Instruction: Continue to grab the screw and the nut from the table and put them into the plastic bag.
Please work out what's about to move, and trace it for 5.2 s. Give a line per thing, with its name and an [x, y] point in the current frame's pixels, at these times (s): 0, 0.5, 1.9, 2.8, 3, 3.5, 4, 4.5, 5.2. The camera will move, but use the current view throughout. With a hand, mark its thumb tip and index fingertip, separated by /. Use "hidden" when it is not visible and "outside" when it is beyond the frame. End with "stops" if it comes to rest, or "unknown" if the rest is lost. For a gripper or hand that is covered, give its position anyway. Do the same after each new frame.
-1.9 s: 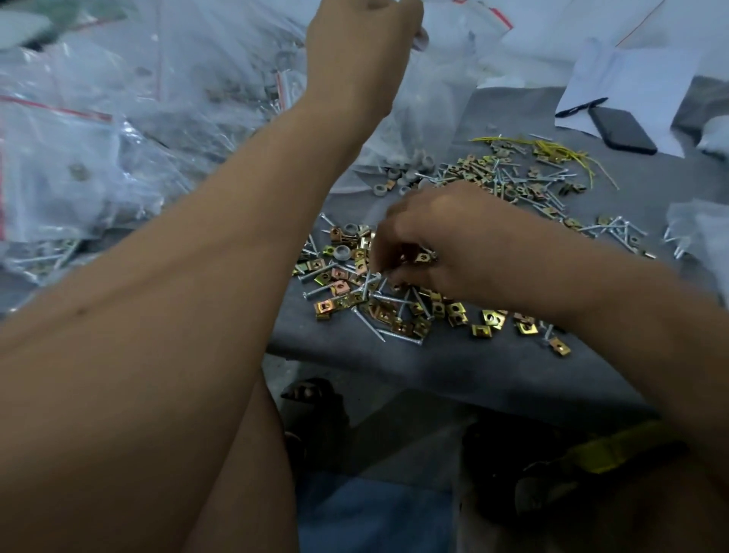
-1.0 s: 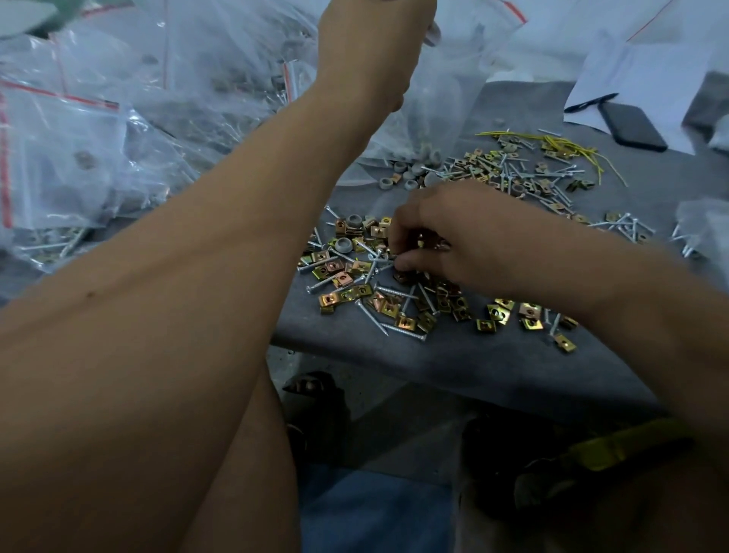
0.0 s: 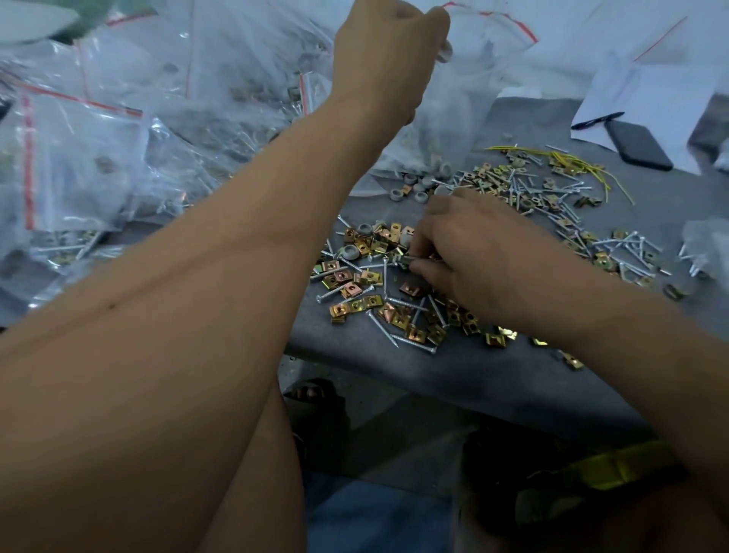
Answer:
clear zip bag with red seal: [453, 105] [451, 101] hidden hidden hidden hidden hidden [470, 117] [485, 116]
bunch of silver screws: [408, 261] [411, 207] hidden hidden hidden hidden hidden [556, 65] [510, 85]
right hand: [409, 260]/[416, 259] [423, 231]/[413, 208] unknown

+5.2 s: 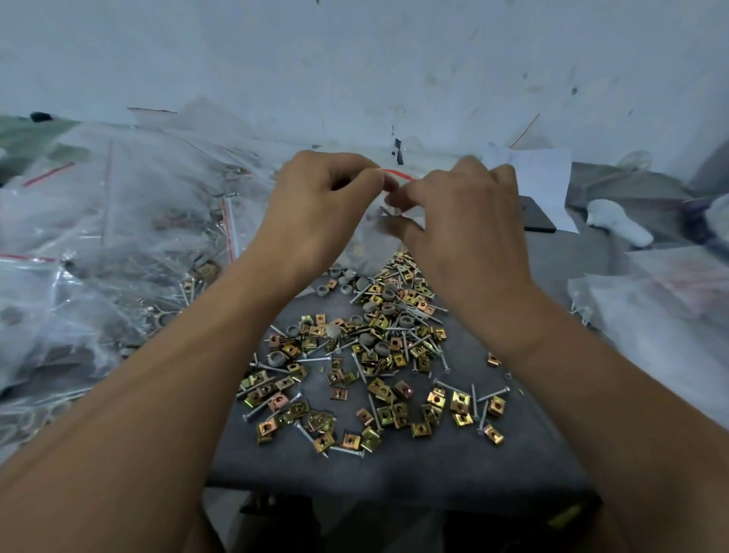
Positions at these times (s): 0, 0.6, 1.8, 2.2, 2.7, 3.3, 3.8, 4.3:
clear zip bag with red seal: [374, 234] [340, 211] [330, 219] stops
bunch of silver screws: [390, 208] [342, 273] [334, 282] stops
bunch of brass clip nuts: hidden hidden [473, 304] [435, 332] [438, 333] [395, 299] [418, 323] [437, 344]
left hand: [373, 169]/[398, 183] [315, 153]/[341, 168] [299, 174]/[326, 184] [304, 172]/[330, 183] [303, 174]/[329, 186] [307, 170]/[335, 187] [306, 173]/[330, 185] [302, 174]/[326, 184]
right hand: [381, 207]/[389, 191] [388, 282]/[391, 275] [448, 334]/[441, 319] [406, 362]/[406, 352] [403, 367]/[400, 354] [413, 317]/[402, 302] [448, 339]/[435, 315] [436, 364]/[410, 343]

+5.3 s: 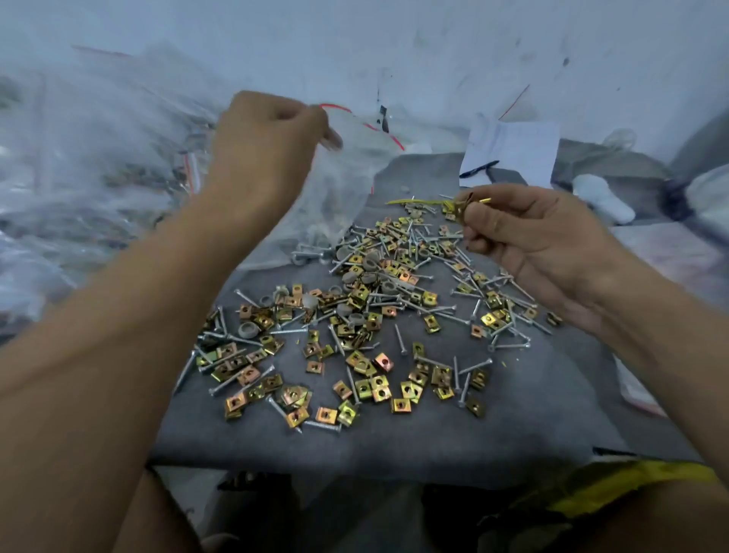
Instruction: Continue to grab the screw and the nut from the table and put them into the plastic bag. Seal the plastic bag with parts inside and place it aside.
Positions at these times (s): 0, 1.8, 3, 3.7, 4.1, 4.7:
clear zip bag with red seal: [333, 188] hidden [399, 181] [398, 233] [401, 233] [406, 235]
bunch of silver screws: [312, 251] hidden [359, 260] [381, 286] [386, 286] [394, 286]
bunch of brass clip nuts: [465, 209] hidden [392, 253] [406, 279] [414, 276] [421, 278]

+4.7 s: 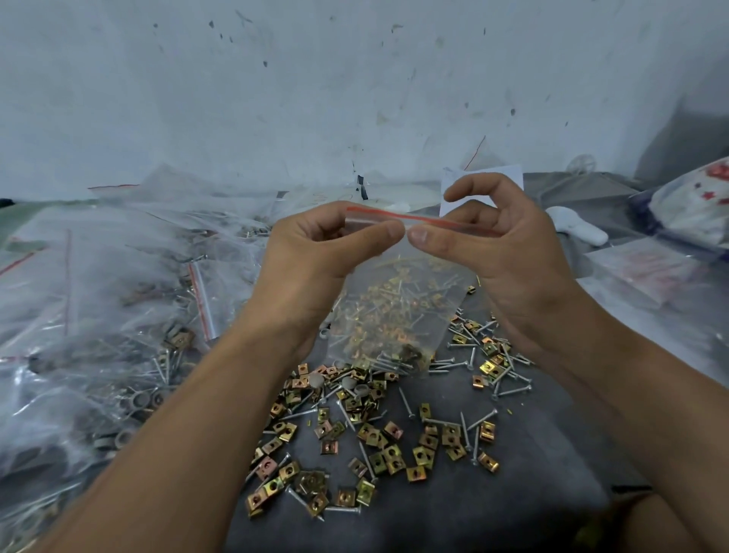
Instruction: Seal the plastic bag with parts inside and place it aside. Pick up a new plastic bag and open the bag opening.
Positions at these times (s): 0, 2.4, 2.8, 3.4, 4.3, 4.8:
clear zip bag with red seal: [399, 294] [398, 217] [328, 237] stops
clear zip bag with red seal: hidden hidden [574, 306] [659, 326] [391, 242] [385, 276]
left hand: [393, 235]/[393, 228] [368, 253]/[386, 246] [338, 270]/[358, 295] [358, 269]/[376, 294] [388, 252]/[386, 263] [376, 285]/[353, 296]

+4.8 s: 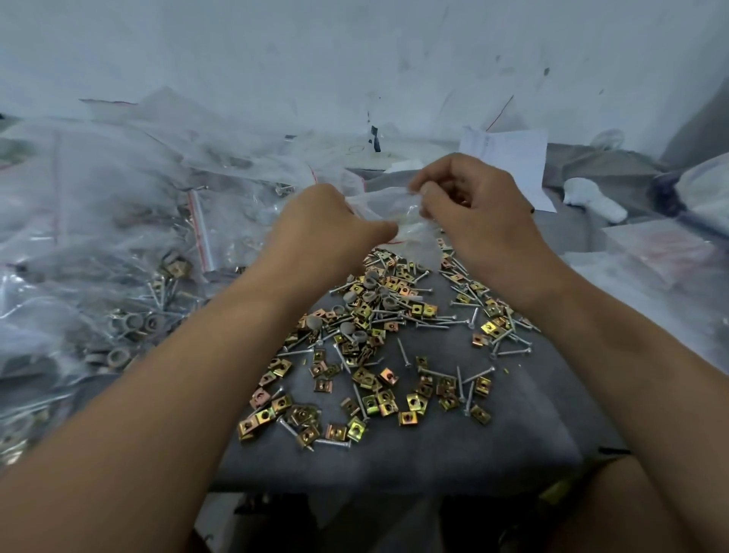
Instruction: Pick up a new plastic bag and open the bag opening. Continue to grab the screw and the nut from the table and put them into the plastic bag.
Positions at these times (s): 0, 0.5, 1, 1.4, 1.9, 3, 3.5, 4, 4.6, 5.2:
clear zip bag with red seal: [399, 217] [401, 218] [410, 197] [404, 213] [362, 196] [389, 218] [388, 214] [392, 213] [389, 211] [384, 209]
brass clip nut: hidden hidden hidden hidden hidden [451, 221] [451, 213] [441, 194] [434, 170] [427, 166]
left hand: [385, 231]/[360, 240] [380, 200]/[378, 213] [369, 205]/[387, 165] [385, 223]/[402, 210] [324, 177]/[344, 198] [356, 196]/[364, 222] [353, 193]/[364, 219] [362, 194]/[374, 220] [365, 194]/[372, 227] [363, 196]/[364, 227]
right hand: [427, 191]/[414, 191] [420, 207]/[421, 185] [443, 223]/[448, 184] [425, 213]/[427, 182] [424, 264]/[434, 271] [464, 227]/[450, 223] [461, 224]/[447, 205] [452, 205]/[436, 184] [438, 191]/[417, 165] [430, 185]/[408, 171]

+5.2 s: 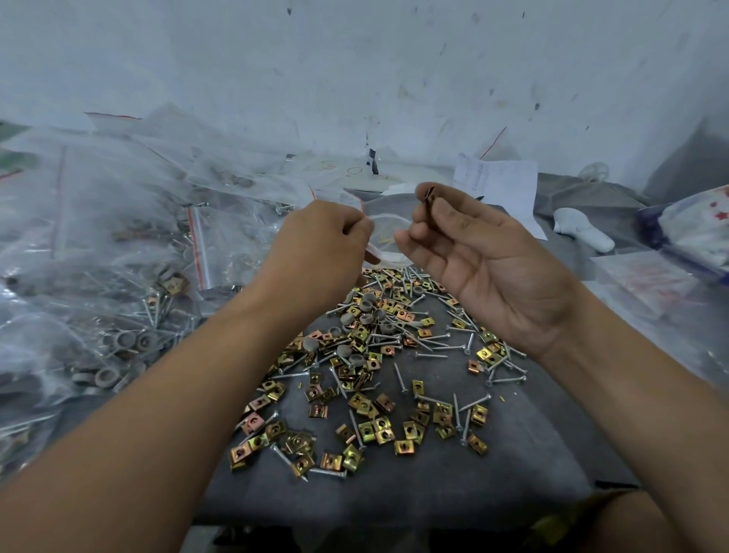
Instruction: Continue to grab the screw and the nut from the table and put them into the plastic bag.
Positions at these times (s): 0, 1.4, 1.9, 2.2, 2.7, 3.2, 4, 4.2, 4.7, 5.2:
clear zip bag with red seal: [386, 235] [397, 233] [369, 234] [368, 238] [368, 239] [372, 241] [393, 252] [373, 240] [365, 236] [363, 236]
left hand: [365, 220]/[365, 250] [385, 216]/[399, 242] [333, 199]/[355, 219] [331, 204]/[354, 221] [332, 204]/[351, 213] [337, 206]/[355, 215] [365, 219]/[383, 235] [337, 207]/[357, 219] [325, 207]/[346, 219] [324, 206]/[345, 218]
right hand: [433, 214]/[412, 200] [400, 232]/[403, 227] [420, 334]/[421, 321] [417, 331]/[425, 318] [431, 333]/[417, 318] [443, 288]/[441, 272] [397, 233]/[404, 221] [421, 239]/[425, 243] [423, 339]/[419, 324] [432, 330]/[432, 322]

